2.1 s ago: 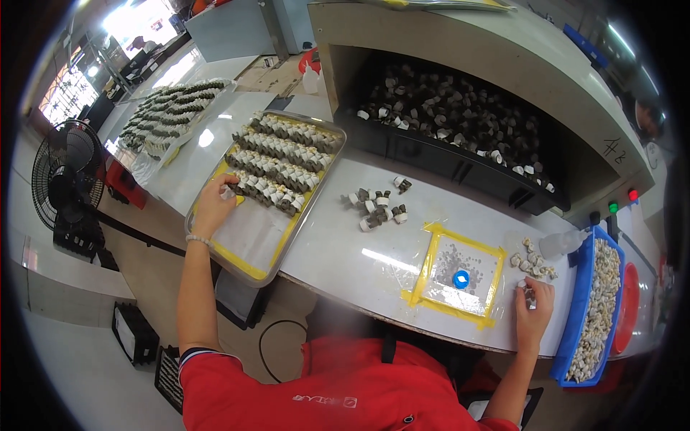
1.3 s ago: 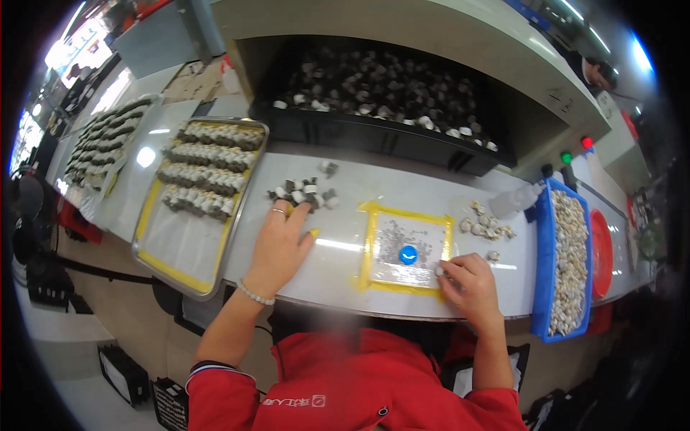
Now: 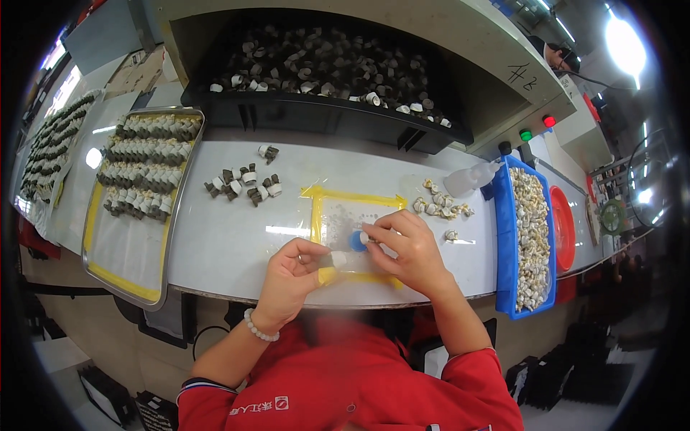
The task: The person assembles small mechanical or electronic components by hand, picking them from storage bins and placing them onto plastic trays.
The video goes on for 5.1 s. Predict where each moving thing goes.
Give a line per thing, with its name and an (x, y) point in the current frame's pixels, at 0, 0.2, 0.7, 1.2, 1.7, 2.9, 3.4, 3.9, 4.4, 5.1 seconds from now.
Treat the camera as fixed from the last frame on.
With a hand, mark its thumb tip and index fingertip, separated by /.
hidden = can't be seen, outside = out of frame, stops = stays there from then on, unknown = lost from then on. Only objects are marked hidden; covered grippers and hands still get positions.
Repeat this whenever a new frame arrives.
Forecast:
olive and white figurine legs: (333, 260) (334, 260) (336, 263) (337, 272) (325, 265) (284, 251) (345, 288) (355, 289) (356, 291) (342, 301)
white and gold figurine torso: (365, 237) (366, 237) (359, 257) (354, 269) (352, 264) (296, 235) (372, 282) (377, 290) (377, 290) (366, 302)
white and gold figurine torso: (451, 235) (451, 235) (451, 235) (451, 235) (451, 235) (424, 236) stops
left hand: (329, 270)/(322, 251) (331, 270)/(324, 254) (330, 274)/(327, 254) (332, 280)/(334, 264) (328, 277)/(324, 257) (275, 251)/(292, 240) (330, 285)/(356, 275) (355, 292)/(360, 280) (354, 293)/(359, 286) (333, 299)/(338, 286)
right hand: (375, 245)/(368, 231) (376, 244)/(368, 231) (367, 264)/(357, 243) (361, 276)/(350, 257) (418, 257)/(417, 243) (430, 244)/(436, 237) (375, 294)/(370, 268) (373, 297)/(374, 282) (369, 301)/(372, 287) (385, 290)/(376, 279)

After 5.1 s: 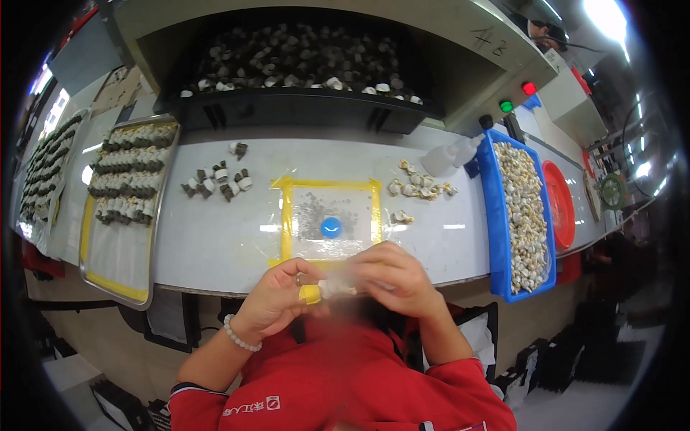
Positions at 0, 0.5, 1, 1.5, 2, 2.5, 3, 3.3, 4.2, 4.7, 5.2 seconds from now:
olive and white figurine legs: (321, 289) (90, 217) (104, 213) (104, 205) (104, 205) (104, 205) (104, 205) (104, 205) (104, 205) (104, 205) hidden
white and gold figurine torso: (344, 289) (97, 205) (110, 199) (108, 196) (108, 196) (108, 196) (108, 196) (108, 196) (108, 196) (108, 196) hidden
olive and white figurine legs: (191, 187) (191, 187) (191, 187) (191, 187) (196, 196) (274, 244) (315, 250) (317, 251) (322, 258) (336, 266) (298, 269)
white and gold figurine torso: (402, 218) (410, 217) (407, 220) (408, 224) (358, 229) (340, 227) (342, 223) (339, 242) (336, 255) (351, 264) (314, 266)
left hand: (313, 288)/(319, 274) (96, 223)/(91, 211) (103, 219)/(102, 204) (143, 216)/(137, 189) (201, 203)/(199, 186) (266, 242)/(280, 228) (314, 259)/(316, 239) (314, 262)/(316, 243) (319, 269)/(319, 256) (328, 281)/(329, 263) (300, 283)/(296, 258)
right hand: (369, 278)/(358, 266) (420, 225)/(419, 212) (418, 227)/(420, 220) (416, 230)/(417, 220) (372, 235)/(366, 221) (357, 233)/(347, 221) (359, 230)/(350, 216) (353, 249)/(343, 231) (349, 262)/(339, 248) (358, 274)/(348, 261) (418, 206)/(419, 193)

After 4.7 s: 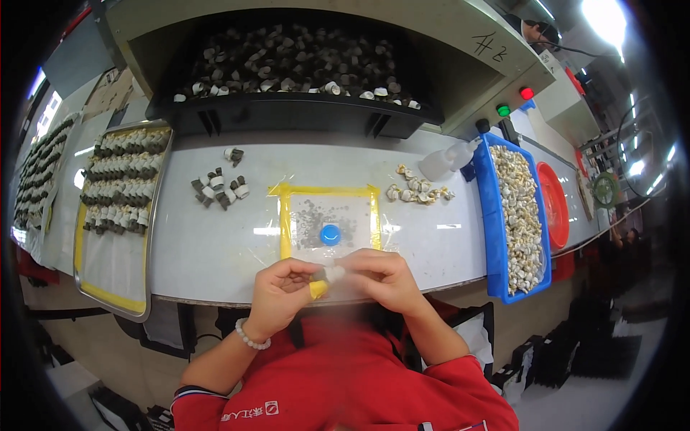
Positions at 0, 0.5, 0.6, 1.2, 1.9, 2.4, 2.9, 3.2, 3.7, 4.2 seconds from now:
olive and white figurine legs: (326, 275) (290, 279) (259, 273) (78, 226) stops
white and gold figurine torso: (341, 273) (307, 276) (274, 265) (80, 215) (83, 216) stops
olive and white figurine legs: (207, 195) (207, 195) (207, 195) (207, 195) (207, 195) (203, 204) (234, 243) (276, 257) (305, 256) (305, 259)
white and gold figurine torso: hidden (402, 196) (414, 194) (404, 206) (401, 209) (348, 233) (330, 235) (333, 231) (333, 239) (322, 253)
left hand: (319, 289)/(318, 271) (291, 293)/(285, 268) (258, 289)/(246, 263) (80, 230)/(75, 220) (109, 231)/(103, 209) (207, 216)/(204, 194) (227, 241)/(237, 233) (263, 252)/(276, 244) (300, 262)/(305, 246) (301, 265)/(304, 250)
right hand: (349, 280)/(337, 268) (405, 208)/(405, 195) (414, 202)/(415, 190) (415, 212)/(415, 202) (408, 217)/(410, 207) (357, 239)/(355, 226) (341, 239)/(334, 227) (343, 237)/(338, 225) (342, 246)/(335, 229) (335, 260)/(325, 243)

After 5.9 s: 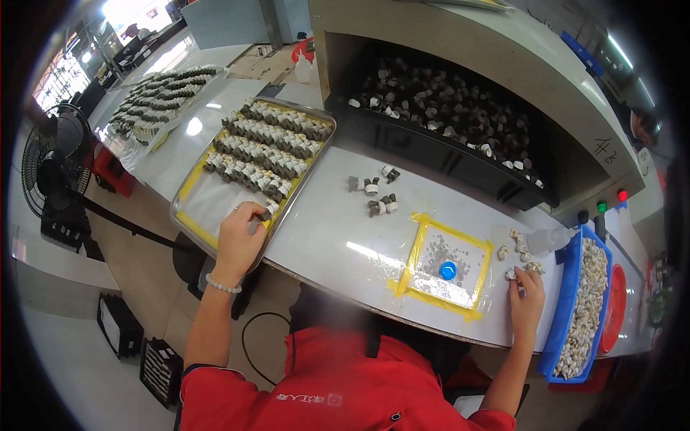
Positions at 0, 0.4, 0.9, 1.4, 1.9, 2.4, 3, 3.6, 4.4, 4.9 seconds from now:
olive and white figurine legs: (376, 208) (376, 208) (374, 209) (402, 269) (431, 281) (429, 283) (425, 285) (400, 265) (431, 293) (437, 306)
white and gold figurine torso: (512, 275) (505, 281) (494, 284) (453, 270) (454, 268) (448, 281) (441, 285) (418, 262) (448, 293) (457, 310)
white and gold figurine torso: hidden hidden hidden hidden hidden hidden hidden (538, 267) (518, 277) (518, 277)
left hand: (257, 224)/(258, 210) (267, 231)/(272, 212) (370, 224)/(379, 210) (401, 283)/(408, 259) (421, 290)/(430, 272) (419, 289)/(426, 274) (418, 291)/(424, 278) (384, 266)/(407, 259) (411, 291)/(429, 291) (431, 311)/(438, 300)
right hand: (516, 285)/(518, 272) (506, 290)/(511, 275) (496, 292)/(499, 281) (458, 277)/(455, 268) (458, 277)/(459, 264) (451, 290)/(449, 273) (443, 296)/(441, 281) (535, 272)/(542, 258) (459, 312)/(464, 285) (445, 319)/(451, 300)

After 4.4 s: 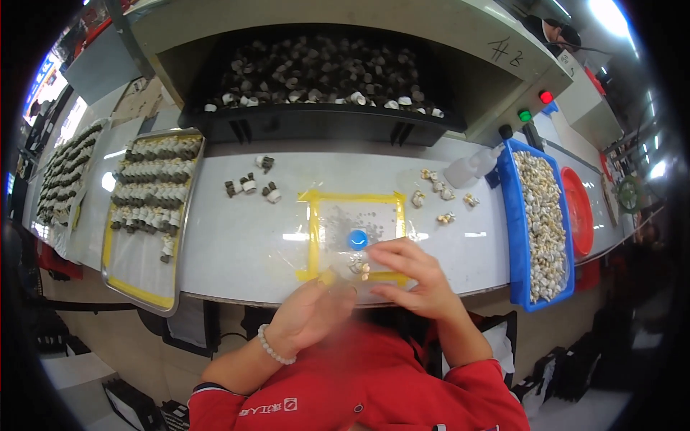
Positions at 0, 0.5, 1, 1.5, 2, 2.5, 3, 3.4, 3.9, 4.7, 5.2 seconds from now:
olive and white figurine legs: (346, 272) (360, 282) (361, 286) (361, 285) (363, 284) (364, 285) (358, 287) (203, 250) (153, 252) (163, 256) (160, 255)
white and gold figurine torso: (361, 267) (380, 281) (381, 285) (382, 286) (382, 288) (385, 285) (373, 289) (217, 240) (157, 241) stops
left hand: (325, 275)/(345, 269) (355, 289)/(360, 274) (358, 291)/(362, 279) (359, 290)/(364, 276) (360, 289)/(368, 276) (349, 283)/(365, 276) (354, 289)/(360, 275) (212, 265)/(198, 241) (155, 259)/(150, 243) (164, 264)/(161, 245) (279, 214)/(279, 188)
right hand: (386, 281)/(377, 252) (375, 291)/(373, 271) (374, 293)/(374, 276) (379, 296)/(374, 275) (381, 296)/(376, 277) (381, 296)/(378, 277) (386, 292)/(372, 281) (456, 226)/(456, 210) (454, 229)/(451, 222) (443, 234)/(449, 219) (439, 232)/(437, 216)

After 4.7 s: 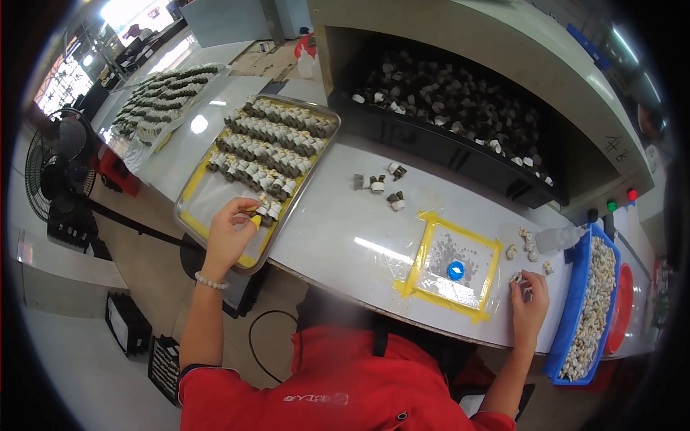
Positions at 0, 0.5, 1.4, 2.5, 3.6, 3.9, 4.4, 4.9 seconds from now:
olive and white figurine legs: (396, 201) (395, 196) (416, 281) (429, 284) (417, 276) (413, 277) (422, 278) (427, 286)
white and gold figurine torso: (519, 279) (514, 277) (486, 285) (457, 268) (463, 268) (463, 268) (464, 268) (449, 288)
left hand: (254, 224)/(259, 206) (392, 222)/(402, 199) (413, 291)/(423, 274) (419, 286)/(426, 271) (408, 280)/(425, 264) (393, 278)/(422, 267) (416, 289)/(432, 271) (425, 289)/(432, 277)
right hand: (515, 288)/(524, 276) (513, 285)/(517, 271) (487, 290)/(490, 276) (461, 276)/(461, 263) (466, 279)/(467, 265) unknown

